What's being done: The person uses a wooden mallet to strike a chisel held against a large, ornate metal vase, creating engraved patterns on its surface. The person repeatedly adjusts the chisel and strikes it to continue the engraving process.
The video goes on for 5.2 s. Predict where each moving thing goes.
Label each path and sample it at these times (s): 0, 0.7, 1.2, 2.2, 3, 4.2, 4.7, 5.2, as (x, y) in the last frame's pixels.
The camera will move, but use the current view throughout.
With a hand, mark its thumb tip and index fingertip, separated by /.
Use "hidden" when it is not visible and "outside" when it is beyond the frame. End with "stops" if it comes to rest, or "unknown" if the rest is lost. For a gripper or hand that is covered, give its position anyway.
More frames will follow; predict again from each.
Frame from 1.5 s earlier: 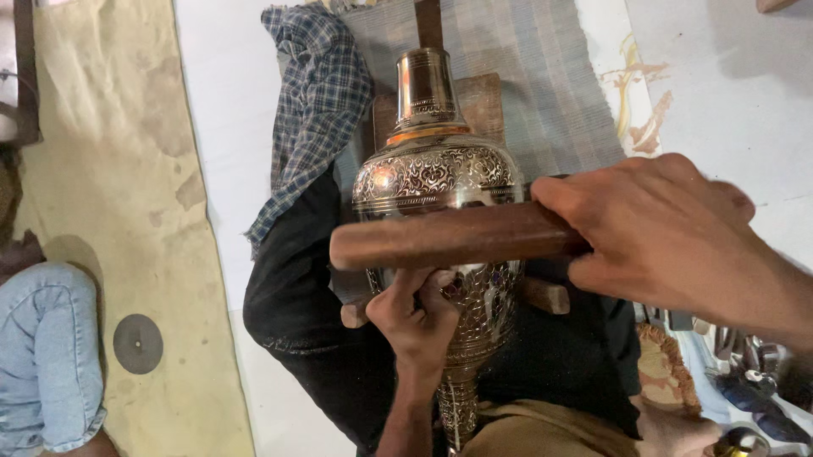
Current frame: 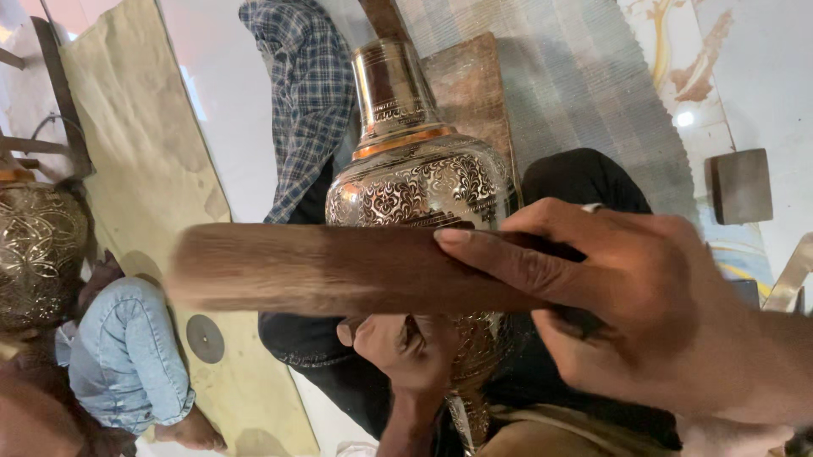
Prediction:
wooden stick mallet: (451, 270) (596, 275) (608, 310) (640, 308) (510, 253) (528, 244) (598, 300) (600, 322)
small metal chisel: hidden (469, 273) (461, 279) (480, 279) (418, 315) (409, 303) (470, 265) (482, 282)
left hand: (431, 296)/(426, 287) (431, 305)/(467, 260) (426, 292)/(466, 252) (428, 279)/(485, 267) (421, 297)/(427, 271) (416, 277)/(425, 261) (418, 272)/(479, 254) (435, 279)/(501, 271)
right hand: (551, 306)/(450, 247) (609, 318)/(589, 246) (622, 348)/(625, 278) (612, 353)/(647, 293) (571, 289)/(474, 212) (573, 277)/(486, 218) (600, 346)/(607, 273) (600, 360)/(628, 297)

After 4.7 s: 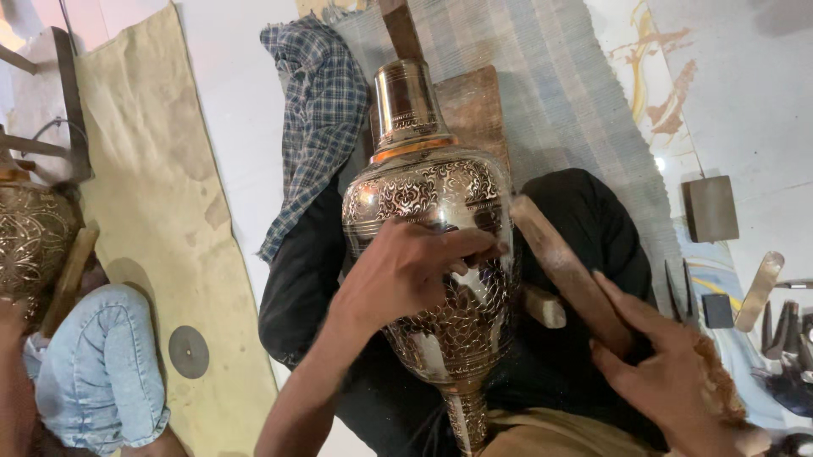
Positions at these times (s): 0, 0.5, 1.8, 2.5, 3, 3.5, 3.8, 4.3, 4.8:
wooden stick mallet: (592, 302) (592, 332) (511, 231) (506, 236) (555, 233) (614, 293) (585, 330) (605, 289) (474, 247)
small metal chisel: (478, 256) (487, 275) (420, 306) (428, 302) (433, 285) (489, 258) (490, 264) (399, 252) (408, 287)
left hand: (428, 263)/(487, 246) (443, 273)/(506, 265) (420, 288)/(417, 259) (427, 269)/(425, 256) (434, 271)/(449, 240) (446, 268)/(494, 246) (456, 248)/(506, 250) (413, 265)/(401, 247) (413, 280)/(391, 253)
right hand: (594, 347)/(600, 276) (592, 369)/(618, 309) (560, 259)/(449, 209) (573, 281)/(492, 207) (598, 266)/(555, 194) (611, 341)/(626, 269) (583, 369)/(605, 309) (591, 335)/(614, 268) (517, 283)/(447, 220)

